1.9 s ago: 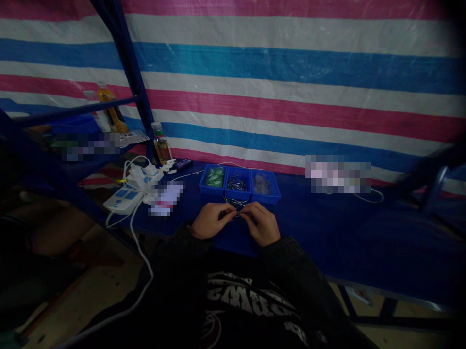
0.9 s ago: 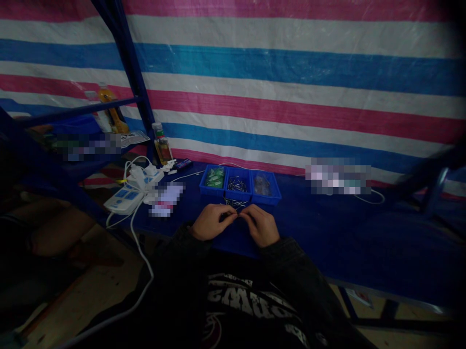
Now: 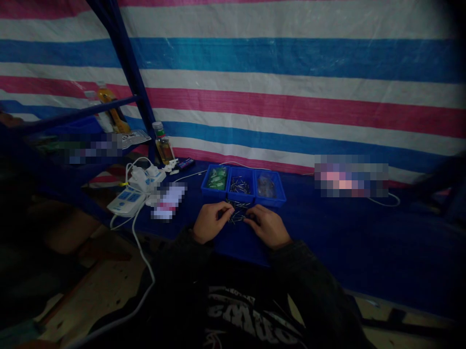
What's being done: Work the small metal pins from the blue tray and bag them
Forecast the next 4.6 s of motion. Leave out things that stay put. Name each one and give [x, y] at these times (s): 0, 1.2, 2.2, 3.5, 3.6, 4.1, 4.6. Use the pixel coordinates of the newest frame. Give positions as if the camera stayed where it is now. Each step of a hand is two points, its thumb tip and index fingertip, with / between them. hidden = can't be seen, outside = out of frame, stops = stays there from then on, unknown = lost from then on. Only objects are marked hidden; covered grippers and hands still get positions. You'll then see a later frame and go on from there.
left hand: [233, 212]/[234, 216] [241, 240]/[233, 236] [242, 233]/[234, 230] [241, 218]/[240, 222] stops
right hand: [246, 221]/[246, 219] [246, 210]/[245, 215] [252, 206]/[250, 214] [248, 216]/[241, 218] stops

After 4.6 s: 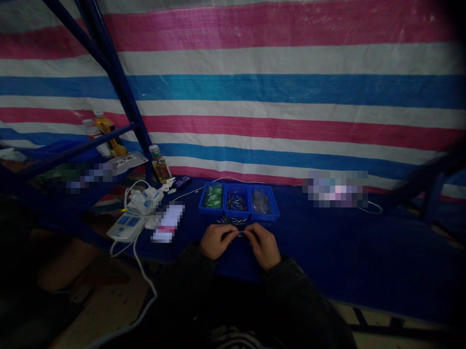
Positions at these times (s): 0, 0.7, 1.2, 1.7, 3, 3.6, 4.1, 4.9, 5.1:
right hand: [247, 231]/[245, 237] [245, 234]/[242, 237] [246, 232]/[244, 238] [249, 230]/[247, 233] [246, 234]/[246, 239] [244, 233]/[240, 230] [240, 237]/[236, 233] [242, 232]/[238, 235] [245, 231]/[242, 234]

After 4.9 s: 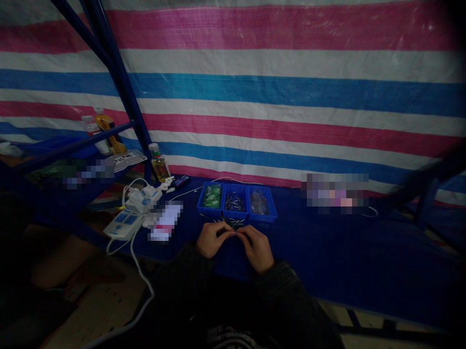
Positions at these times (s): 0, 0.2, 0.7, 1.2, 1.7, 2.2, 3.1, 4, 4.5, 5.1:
left hand: [235, 233]/[235, 235] [235, 232]/[236, 233] [235, 233]/[236, 238] [235, 233]/[232, 241] [233, 229]/[228, 242] [236, 233]/[237, 236] [236, 233]/[236, 236] [233, 228]/[233, 231] [232, 228]/[232, 234] [226, 223]/[226, 228]
right hand: [239, 233]/[235, 236] [243, 232]/[239, 235] [238, 235]/[234, 235] [238, 235]/[234, 239] [241, 232]/[235, 236] [241, 233]/[236, 232] [243, 232]/[240, 236] [246, 230]/[242, 231] [246, 229]/[244, 236] [248, 227]/[245, 229]

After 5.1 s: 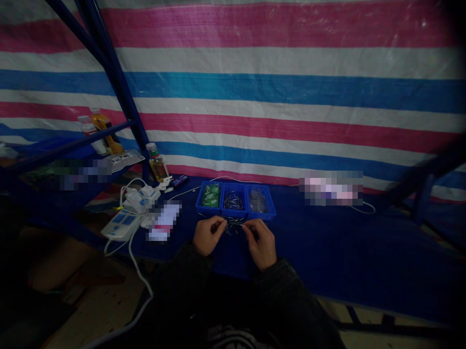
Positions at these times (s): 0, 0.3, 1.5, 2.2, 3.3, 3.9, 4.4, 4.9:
small metal pin: [239, 225] [241, 203] hidden hidden hidden hidden hidden hidden
left hand: [225, 222]/[225, 227] [202, 216]/[204, 214] [202, 220]/[204, 221] [224, 222]/[226, 224] [232, 229]/[234, 231] [233, 230]/[234, 232] [234, 229]/[235, 233] [230, 226]/[231, 229]
right hand: [247, 226]/[243, 228] [247, 208]/[246, 208] [235, 229]/[233, 229] [235, 230]/[233, 226] [237, 230]/[235, 232] [237, 230]/[234, 232] [239, 228]/[237, 234] [243, 226]/[240, 228]

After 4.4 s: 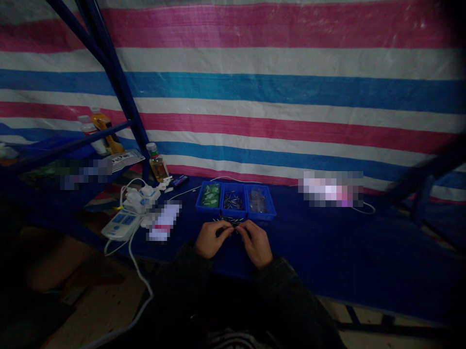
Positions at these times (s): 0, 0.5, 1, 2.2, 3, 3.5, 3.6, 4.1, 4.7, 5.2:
small metal pin: [235, 228] [235, 224] [234, 228] [235, 225] [234, 228] [236, 227] [236, 227] [241, 213] hidden hidden
left hand: [234, 229]/[235, 233] [231, 226]/[231, 229] [233, 230]/[235, 233] [231, 227]/[232, 231] [232, 229]/[234, 232] [233, 229]/[234, 233] [233, 228]/[234, 232] [223, 220]/[225, 221] [226, 220]/[227, 223] [227, 222]/[229, 224]
right hand: [239, 228]/[238, 234] [243, 226]/[240, 228] [240, 229]/[237, 232] [244, 226]/[241, 229] [238, 230]/[238, 228] [241, 227]/[240, 233] [242, 226]/[241, 233] [246, 214]/[245, 216] [238, 231]/[242, 234] [243, 227]/[242, 232]

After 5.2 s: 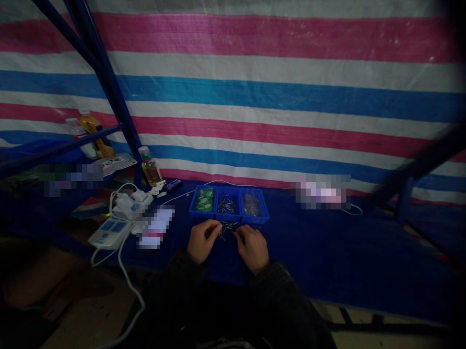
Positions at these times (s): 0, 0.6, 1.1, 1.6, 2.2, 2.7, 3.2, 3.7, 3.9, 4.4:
left hand: [221, 226]/[223, 228] [228, 234]/[229, 234] [229, 234]/[230, 236] [229, 236]/[231, 238] [228, 235]/[229, 238] [228, 234]/[229, 238] [227, 232]/[227, 237] [228, 234]/[228, 238] stops

